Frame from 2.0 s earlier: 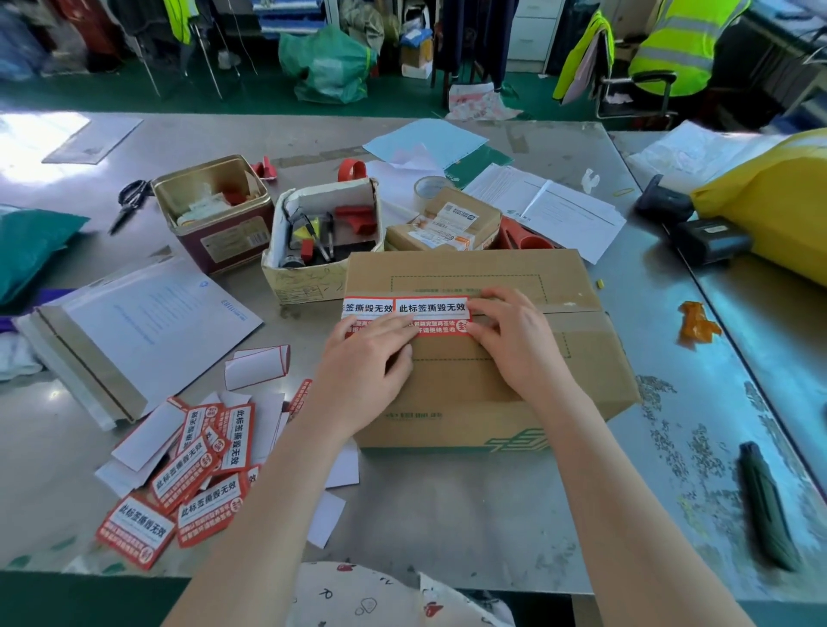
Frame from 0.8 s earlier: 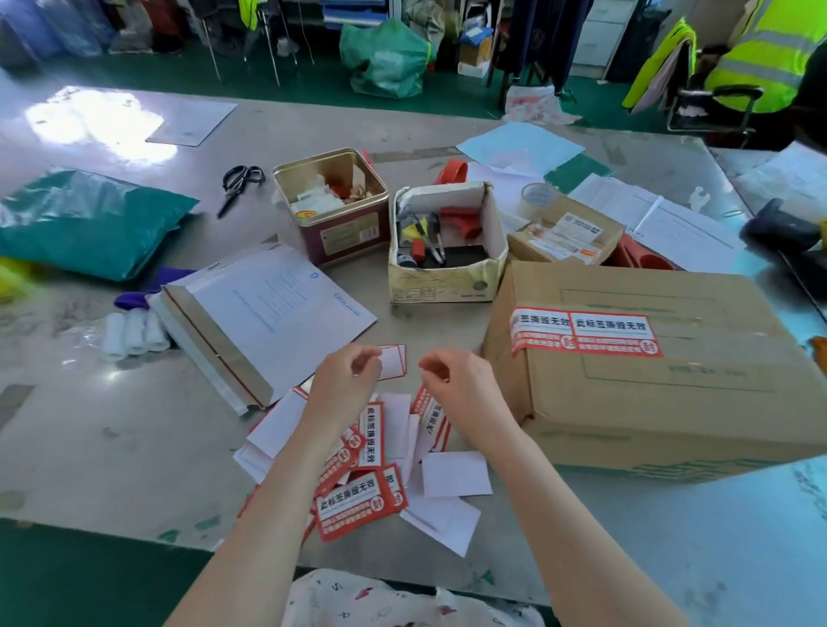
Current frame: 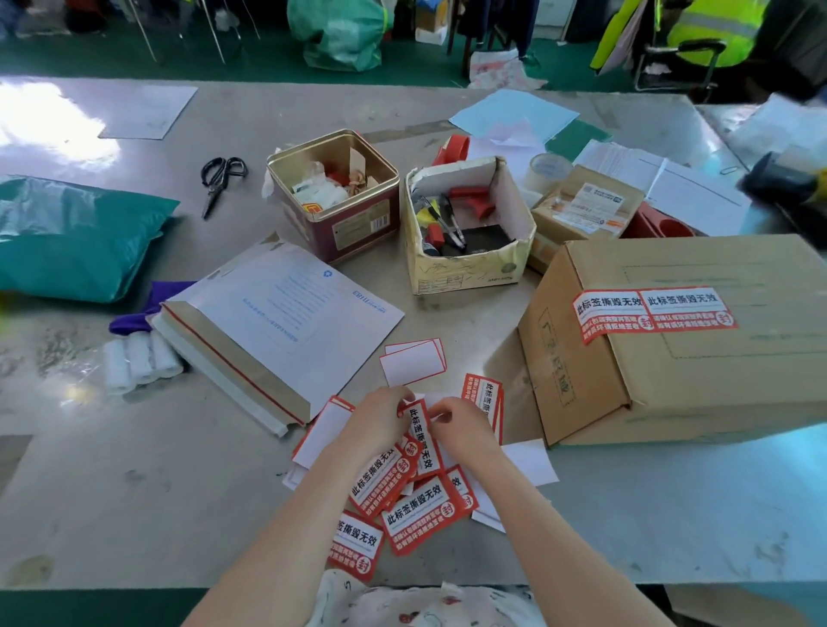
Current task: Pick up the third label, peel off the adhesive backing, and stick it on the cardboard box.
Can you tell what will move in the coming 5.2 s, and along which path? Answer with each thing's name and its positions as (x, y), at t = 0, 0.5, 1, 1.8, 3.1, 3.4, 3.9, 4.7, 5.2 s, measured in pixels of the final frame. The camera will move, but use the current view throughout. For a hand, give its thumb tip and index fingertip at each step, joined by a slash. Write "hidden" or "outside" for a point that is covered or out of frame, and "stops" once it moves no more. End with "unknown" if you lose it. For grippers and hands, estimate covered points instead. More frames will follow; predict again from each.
red and white seal label: (421, 437) (425, 414) (437, 405) (436, 377) (450, 384) (454, 386) (424, 349) (431, 350) (441, 341)
red and white seal label: hidden hidden hidden (426, 391) (404, 407) stops
left hand: (405, 407)/(413, 396) (410, 388)/(412, 387) (416, 388)/(423, 384) (412, 360)/(404, 363) (422, 359)/(426, 366) (433, 378)/(438, 386) (424, 338)/(435, 342) (431, 346)/(440, 346) (412, 332)/(423, 344)
right hand: (433, 412)/(426, 418) (426, 407)/(428, 397) (444, 389)/(446, 382) (455, 368)/(454, 359) (466, 362)/(462, 365) (471, 347)/(461, 344) (431, 355)/(423, 341) (436, 350)/(430, 348) (454, 338)/(442, 348)

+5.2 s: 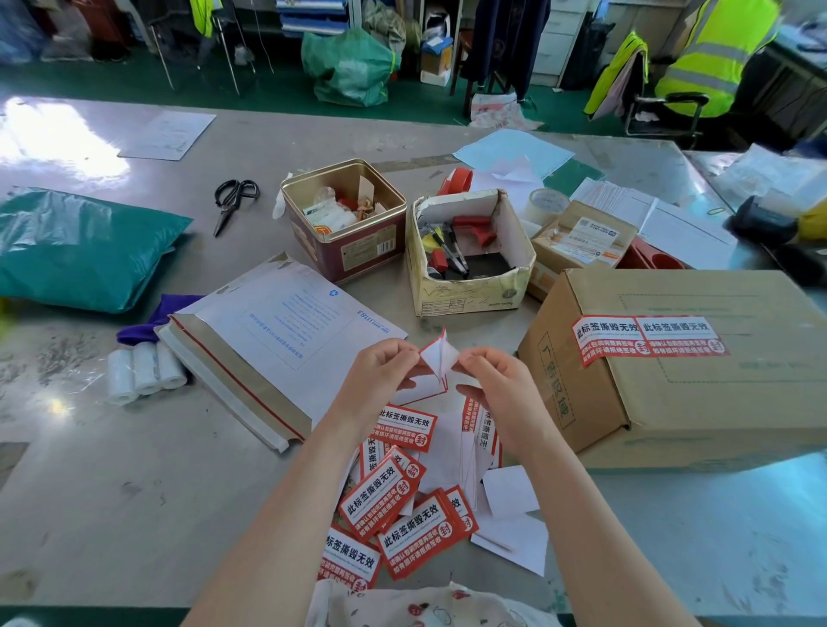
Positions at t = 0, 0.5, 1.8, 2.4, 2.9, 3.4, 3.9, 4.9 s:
red and white seal label: (447, 358) (446, 367) (456, 352) (471, 343) (470, 345) (473, 358) (551, 294) (780, 295)
white label backing paper: (430, 359) (429, 368) (409, 381) (396, 379) (419, 384) stops
left hand: (418, 349)/(428, 361) (433, 354)/(434, 369) (389, 360)/(387, 361) (371, 376)/(377, 370) (393, 352)/(391, 338) (450, 338)/(453, 335) (513, 319)/(522, 304) (730, 276)/(732, 282)
right hand: (459, 356)/(448, 365) (455, 356)/(443, 366) (479, 347)/(462, 339) (485, 348)/(476, 337) (479, 356)/(470, 345) (494, 363)/(479, 354) (607, 324)/(592, 307) outside/(800, 301)

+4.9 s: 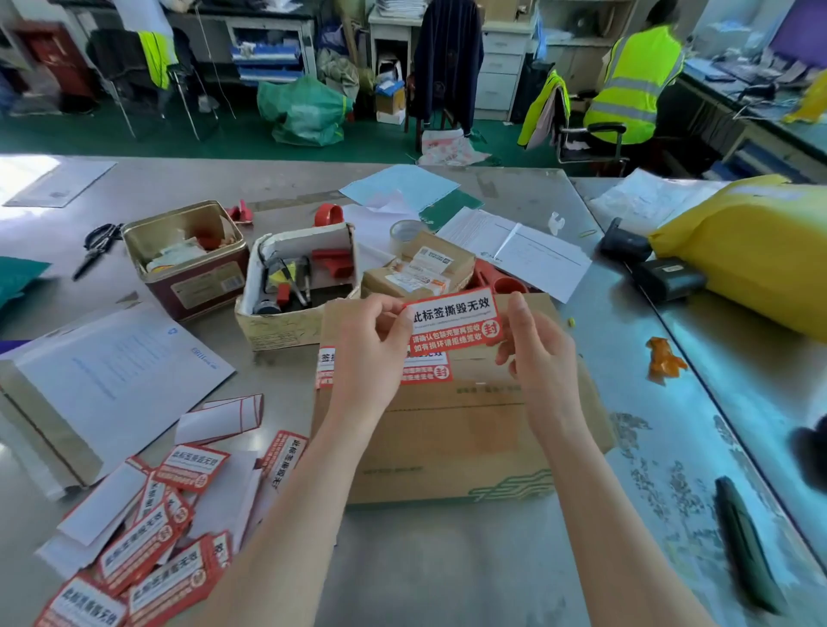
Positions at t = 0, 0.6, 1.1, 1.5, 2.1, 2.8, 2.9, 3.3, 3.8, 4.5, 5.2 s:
red and white seal label: (454, 321) (483, 344) (482, 345) (478, 355) (480, 356) (482, 358) stops
left hand: (410, 304)/(413, 310) (450, 324)/(448, 327) (421, 363)/(429, 344) (422, 366)/(432, 339) (430, 370)/(434, 346) (457, 368)/(444, 351) (453, 370)/(445, 358) (458, 381)/(458, 374) (471, 381)/(455, 354) (460, 376)/(457, 361) (503, 397)/(494, 374)
right hand: (514, 294)/(483, 325) (526, 329)/(522, 351) (525, 325)/(521, 351) (518, 332)/(515, 353) (518, 336)/(515, 354) (516, 336)/(512, 355) (515, 337)/(511, 355) (518, 337)/(516, 359) (521, 337)/(516, 355) (546, 331)/(535, 328) (564, 333)/(547, 333)

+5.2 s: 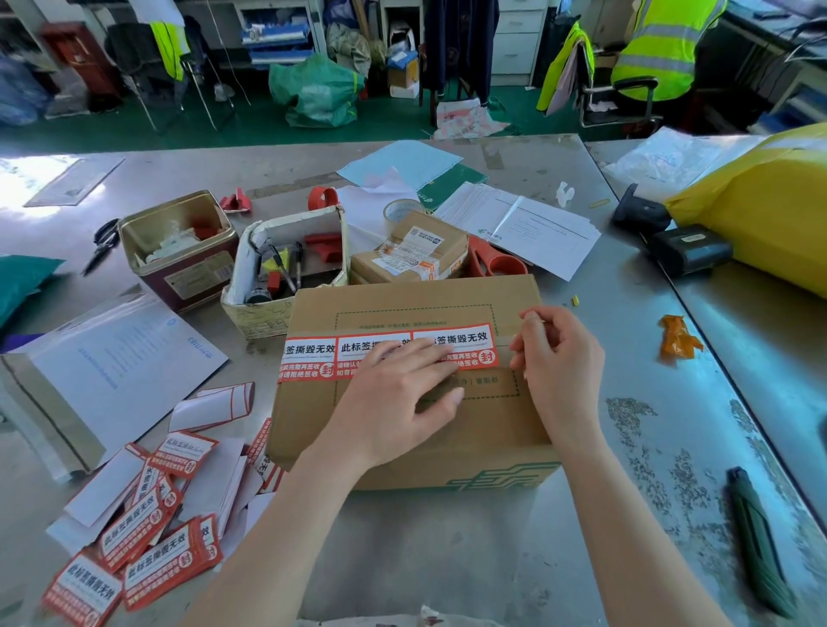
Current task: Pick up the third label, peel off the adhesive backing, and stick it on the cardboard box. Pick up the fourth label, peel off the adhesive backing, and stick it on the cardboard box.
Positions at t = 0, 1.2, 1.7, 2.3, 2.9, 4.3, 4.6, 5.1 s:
red and white seal label: (181, 454) (181, 454) (181, 454) (181, 454) (182, 452) (170, 417) (183, 416) (219, 430)
left hand: (461, 388)/(461, 362) (388, 378)/(397, 358) (222, 366)/(238, 357) (134, 433)/(151, 412) (144, 438)/(163, 415) (138, 415)/(135, 408) (146, 414)/(145, 412) (153, 452)/(147, 450)
right hand: (536, 317)/(517, 317) (465, 357)/(469, 334) (278, 384)/(273, 373) (183, 428)/(181, 429) (193, 446)/(203, 443) (193, 408)/(198, 397) (206, 408)/(212, 407) (237, 421)/(241, 423)

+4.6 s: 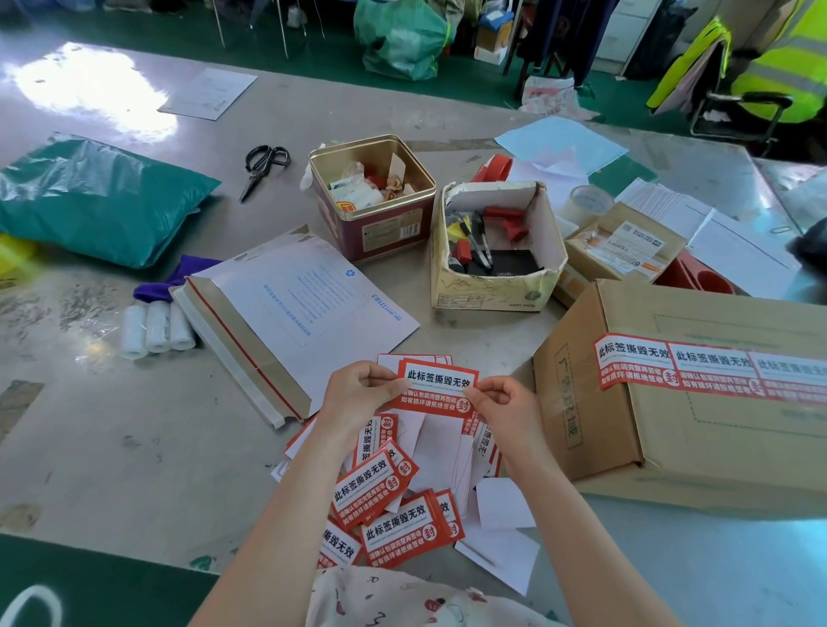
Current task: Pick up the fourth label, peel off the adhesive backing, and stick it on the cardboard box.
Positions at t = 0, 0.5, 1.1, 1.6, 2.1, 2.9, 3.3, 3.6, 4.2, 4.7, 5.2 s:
red and white seal label: (437, 388) (445, 405) (456, 397) (464, 399) (466, 403) (424, 369) (426, 367) (429, 368) (435, 372) (450, 372) (453, 375)
left hand: (409, 380)/(398, 377) (374, 415)/(366, 411) (420, 381)/(426, 384) (436, 396)/(445, 411) (440, 398)/(445, 414) (427, 369)/(442, 379) (430, 375)/(442, 381) (429, 376)/(440, 384) (439, 379)/(450, 387) (409, 363)/(421, 382) (392, 363)/(395, 385)
right hand: (469, 385)/(476, 386) (476, 401)/(476, 403) (487, 381)/(488, 383) (485, 370)/(485, 369) (484, 373)/(483, 371) (439, 382)/(427, 374) (440, 382)/(429, 376) (440, 383)/(431, 377) (442, 380)/(435, 387) (467, 372)/(458, 378) (474, 365)/(470, 377)

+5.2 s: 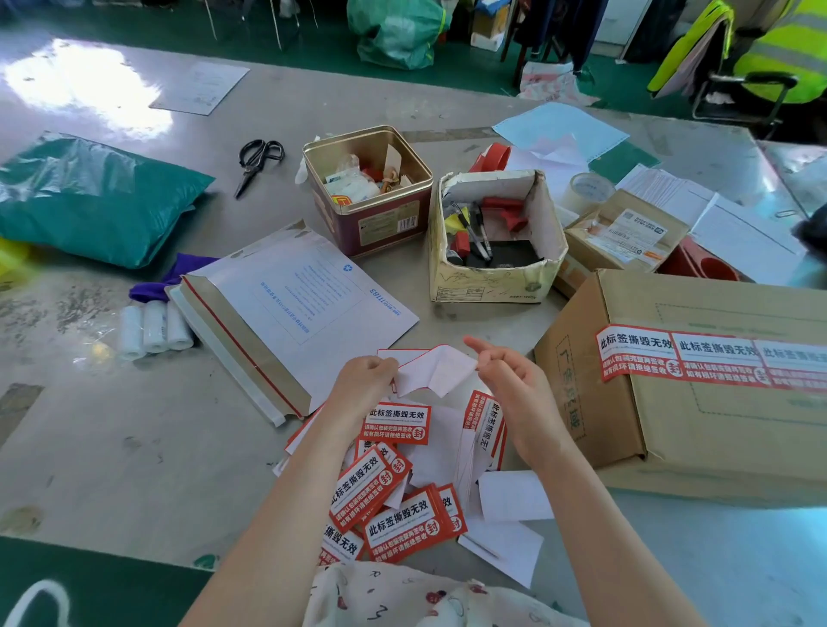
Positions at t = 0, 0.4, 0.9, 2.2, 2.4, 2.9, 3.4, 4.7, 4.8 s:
red and white seal label: (452, 370) (455, 366) (473, 356) (496, 369) (530, 364) (720, 316) outside outside outside
white label backing paper: (415, 374) (410, 367) (413, 367) hidden hidden (396, 376) stops
left hand: (391, 359)/(395, 381) (383, 354)/(387, 370) (375, 357)/(380, 373) (488, 336)/(481, 340) (512, 318)/(507, 325) (672, 281)/(692, 301) outside outside outside
right hand: (473, 359)/(470, 372) (485, 357)/(465, 361) (504, 347)/(501, 355) (502, 335)/(492, 343) (556, 325)/(545, 327) (759, 315)/(719, 323) outside outside outside

